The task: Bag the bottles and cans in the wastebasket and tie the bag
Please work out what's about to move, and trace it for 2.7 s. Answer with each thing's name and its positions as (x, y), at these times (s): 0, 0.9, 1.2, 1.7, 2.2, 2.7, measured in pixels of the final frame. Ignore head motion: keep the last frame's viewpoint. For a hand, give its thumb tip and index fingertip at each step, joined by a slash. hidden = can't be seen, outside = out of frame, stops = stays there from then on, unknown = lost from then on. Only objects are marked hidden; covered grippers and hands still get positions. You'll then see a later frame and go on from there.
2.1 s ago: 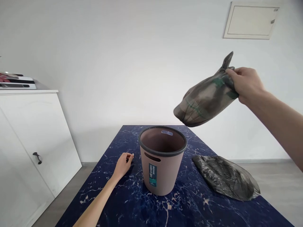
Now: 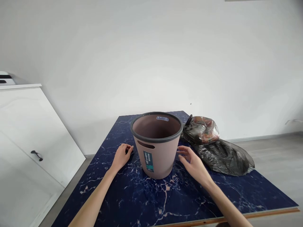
flat empty black trash bag: (225, 157) (225, 157) (225, 157) (222, 159) (210, 167) (206, 166)
right hand: (179, 153)/(177, 148) (197, 171)/(197, 160) (199, 171)/(199, 161) (200, 172)/(199, 165) (221, 178)/(221, 171) (225, 183)/(222, 171)

